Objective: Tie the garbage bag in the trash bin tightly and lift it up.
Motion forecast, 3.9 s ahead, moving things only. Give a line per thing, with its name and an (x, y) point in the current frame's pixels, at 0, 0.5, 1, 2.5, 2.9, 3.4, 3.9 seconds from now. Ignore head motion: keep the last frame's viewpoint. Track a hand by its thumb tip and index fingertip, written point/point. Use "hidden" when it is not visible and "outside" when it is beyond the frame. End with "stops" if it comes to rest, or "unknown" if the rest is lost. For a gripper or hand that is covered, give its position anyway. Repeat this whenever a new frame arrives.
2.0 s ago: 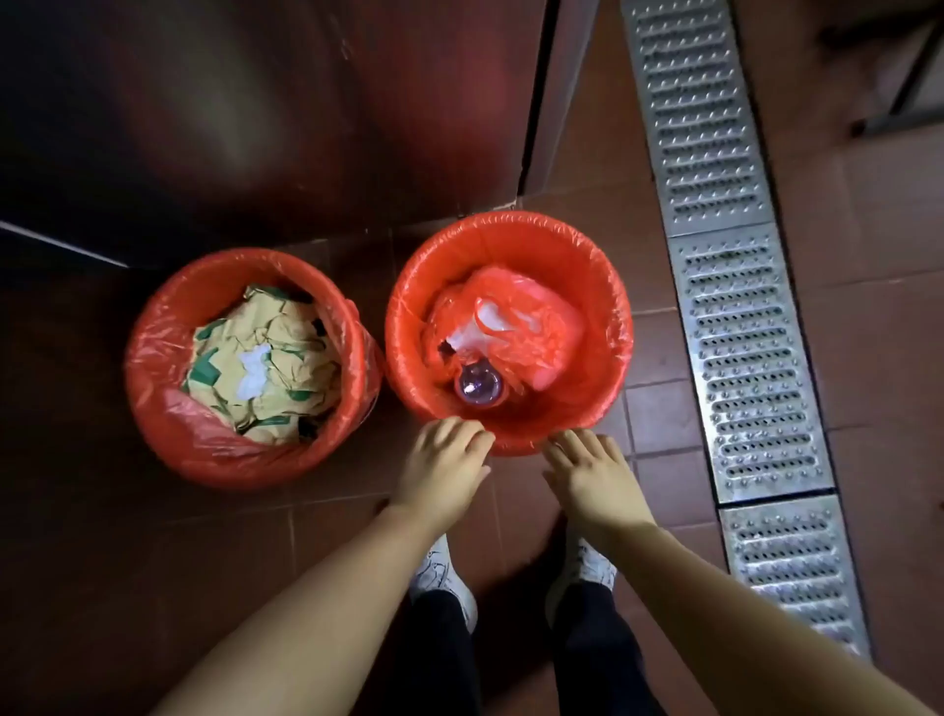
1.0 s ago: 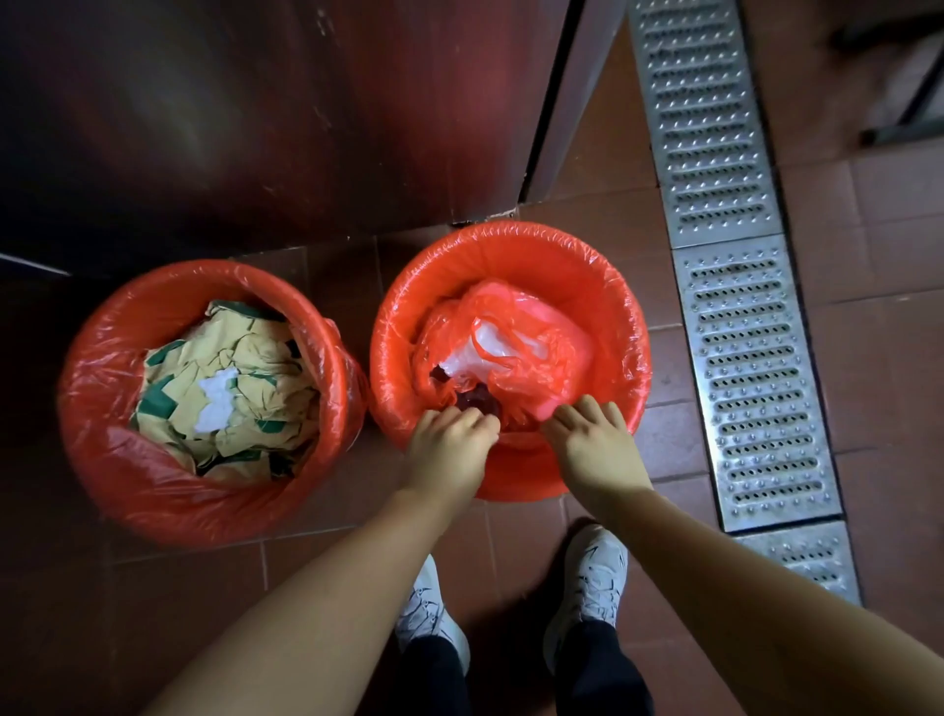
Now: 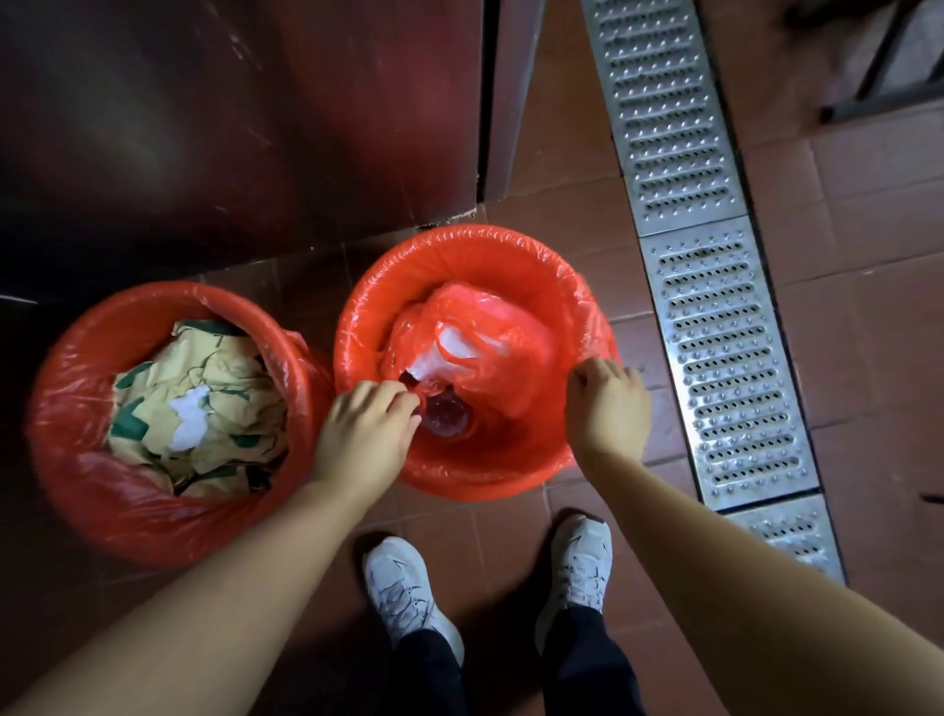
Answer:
red garbage bag with plastic waste: (472, 359) (461, 366) (455, 373) (428, 423) stops
left hand: (412, 420)/(410, 405) (377, 487)/(391, 444) (384, 493)/(385, 495) (325, 473)/(334, 466) (380, 467)/(389, 457) (329, 479)/(309, 483) (380, 417)/(388, 414)
right hand: (584, 378)/(581, 388) (542, 380)/(557, 373) (549, 408)/(547, 414) (495, 433)/(503, 411) (515, 418)/(523, 422) (560, 430)/(562, 424) (512, 408)/(514, 436)

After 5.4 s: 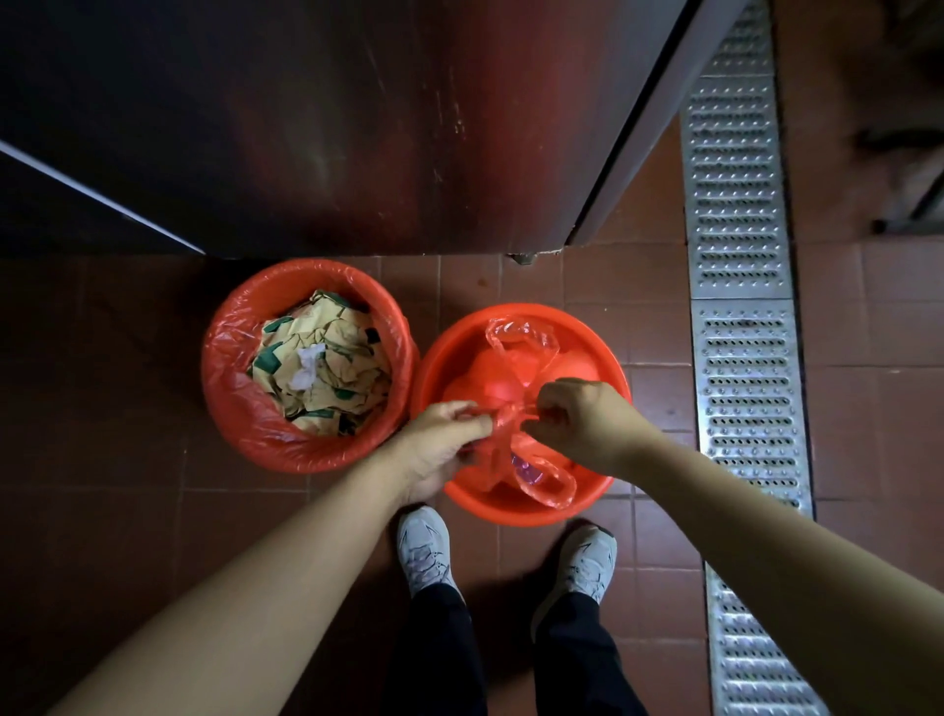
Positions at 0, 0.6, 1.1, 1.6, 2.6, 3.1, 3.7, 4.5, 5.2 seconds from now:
left hand: (502, 422)/(501, 415) (437, 360)/(435, 377) (424, 375)/(423, 379) (497, 453)/(516, 442) (508, 452)/(491, 442) (449, 373)/(435, 388) (440, 378)/(433, 400) (449, 431)/(447, 409) (205, 458)/(207, 467)
right hand: (528, 429)/(552, 425) (565, 392)/(585, 413) (627, 491)/(619, 496) (592, 451)/(565, 441) (512, 474)/(509, 441) (554, 463)/(554, 454) (613, 476)/(615, 467) (560, 430)/(562, 431) (313, 440)/(326, 453)

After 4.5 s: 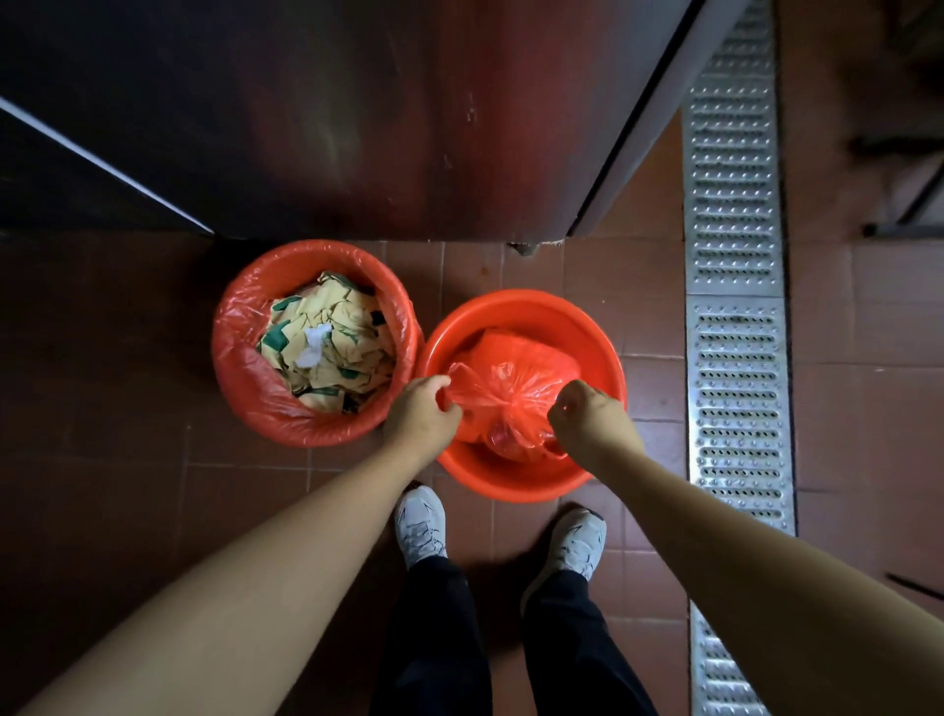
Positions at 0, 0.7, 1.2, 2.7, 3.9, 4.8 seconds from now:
left hand: (453, 406)/(452, 387) (220, 425)/(221, 434) (228, 437)/(260, 428) (264, 344)/(272, 342) (234, 313)/(232, 316) (229, 279)/(236, 285)
right hand: (558, 408)/(559, 409) (325, 409)/(338, 422) (314, 444)/(316, 425) (412, 348)/(414, 350) (377, 342)/(410, 345) (356, 331)/(350, 341)

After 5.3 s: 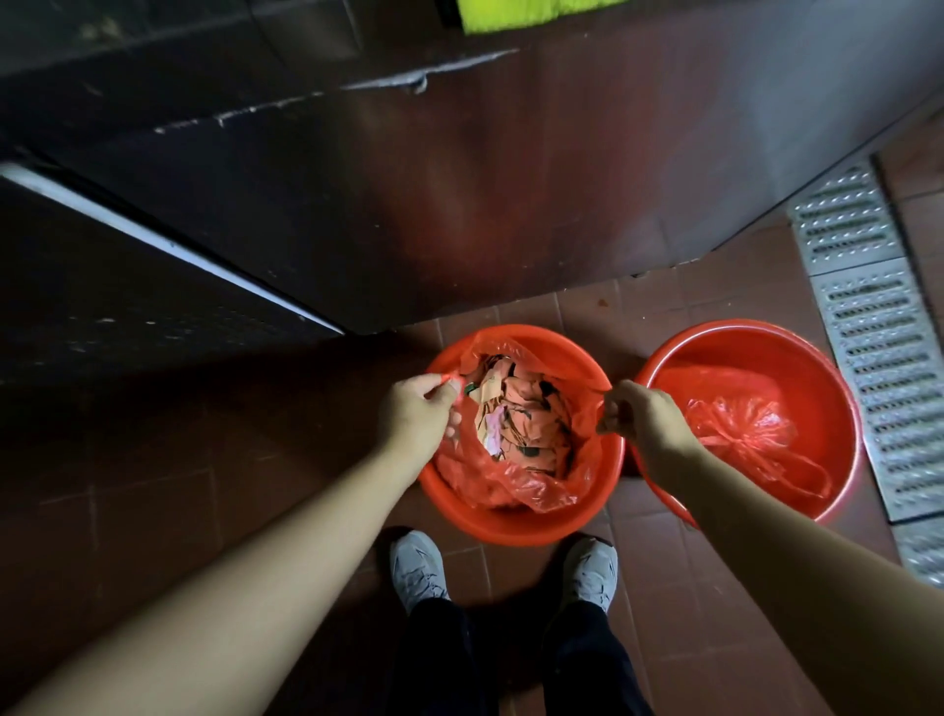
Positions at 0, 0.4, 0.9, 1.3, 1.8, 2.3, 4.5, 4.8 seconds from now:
red garbage bag with paper scraps: (516, 424) (516, 444) (525, 451) (540, 441) (545, 468) (531, 451) (515, 442) (518, 446)
left hand: (453, 381)/(461, 387) (485, 422)/(506, 406) (527, 422)/(553, 416) (537, 415)/(560, 403) (601, 474)/(604, 468) (494, 443)/(484, 426) (493, 471)/(503, 467) (456, 444)/(421, 435)
right hand: (610, 401)/(609, 414) (590, 441)/(565, 423) (589, 427)/(574, 392) (625, 408)/(600, 389) (602, 495)/(553, 434) (643, 474)/(661, 465) (530, 501)/(517, 465) (586, 473)/(612, 495)

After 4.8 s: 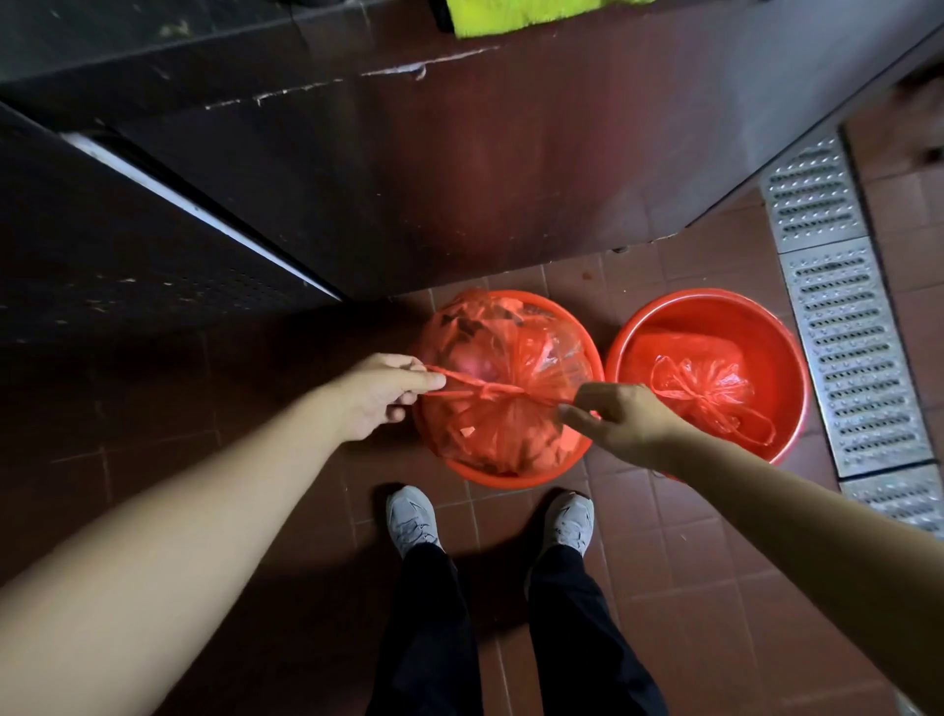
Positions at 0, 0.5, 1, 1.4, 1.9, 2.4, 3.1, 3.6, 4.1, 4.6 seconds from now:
red garbage bag with plastic waste: (689, 384) (689, 384) (689, 384) (689, 384) (689, 384) (692, 378) (721, 382) (794, 382) (835, 392) (513, 492)
red garbage bag with paper scraps: (501, 387) (506, 392) (517, 384) (533, 380) (553, 372) (544, 370) (578, 378) (632, 379) (516, 487) outside
left hand: (449, 386)/(419, 376) (402, 361)/(395, 379) (500, 412)/(515, 416) (583, 418)/(597, 435) (625, 395)/(639, 396) (613, 400)/(626, 395) (608, 377)/(611, 373) (662, 364)/(644, 380) (549, 384)/(524, 396) outside
right hand: (557, 409)/(579, 429) (607, 458)/(611, 448) (598, 431)/(597, 439) (624, 473)/(611, 466) (699, 407)/(680, 416) (646, 383)/(641, 378) (788, 384)/(762, 397) outside outside (522, 611)/(551, 623)

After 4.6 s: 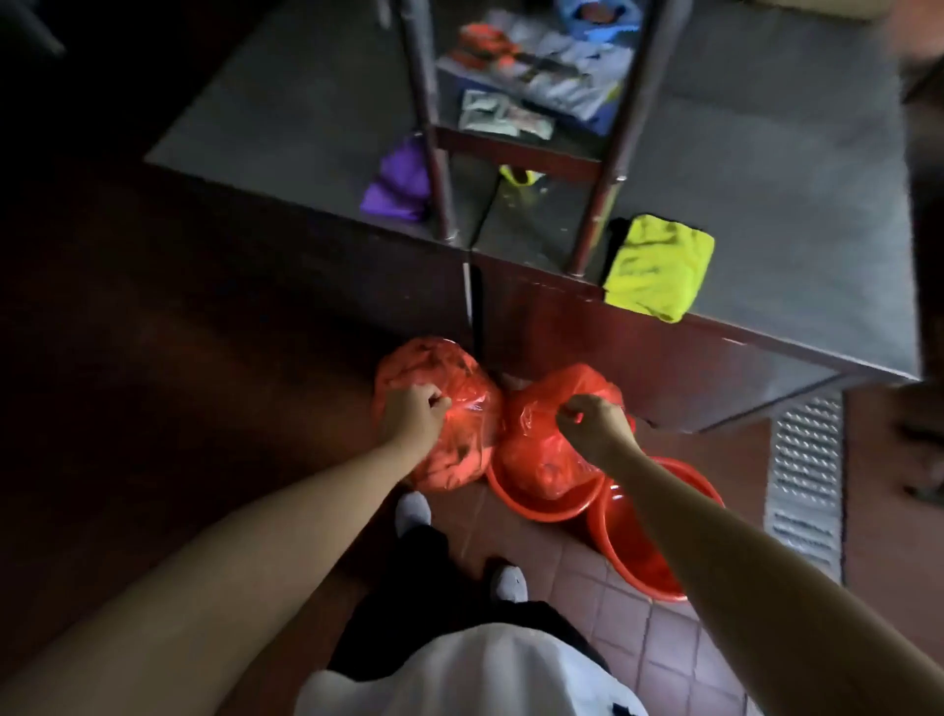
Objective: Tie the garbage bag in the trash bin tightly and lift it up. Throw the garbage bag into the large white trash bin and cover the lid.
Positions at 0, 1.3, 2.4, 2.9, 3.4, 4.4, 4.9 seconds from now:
red garbage bag with plastic waste: (556, 431) outside outside hidden hidden hidden hidden
red garbage bag with paper scraps: (440, 413) outside outside hidden hidden hidden hidden
left hand: (448, 399)/(441, 404) outside unknown
right hand: (564, 417)/(565, 428) outside unknown

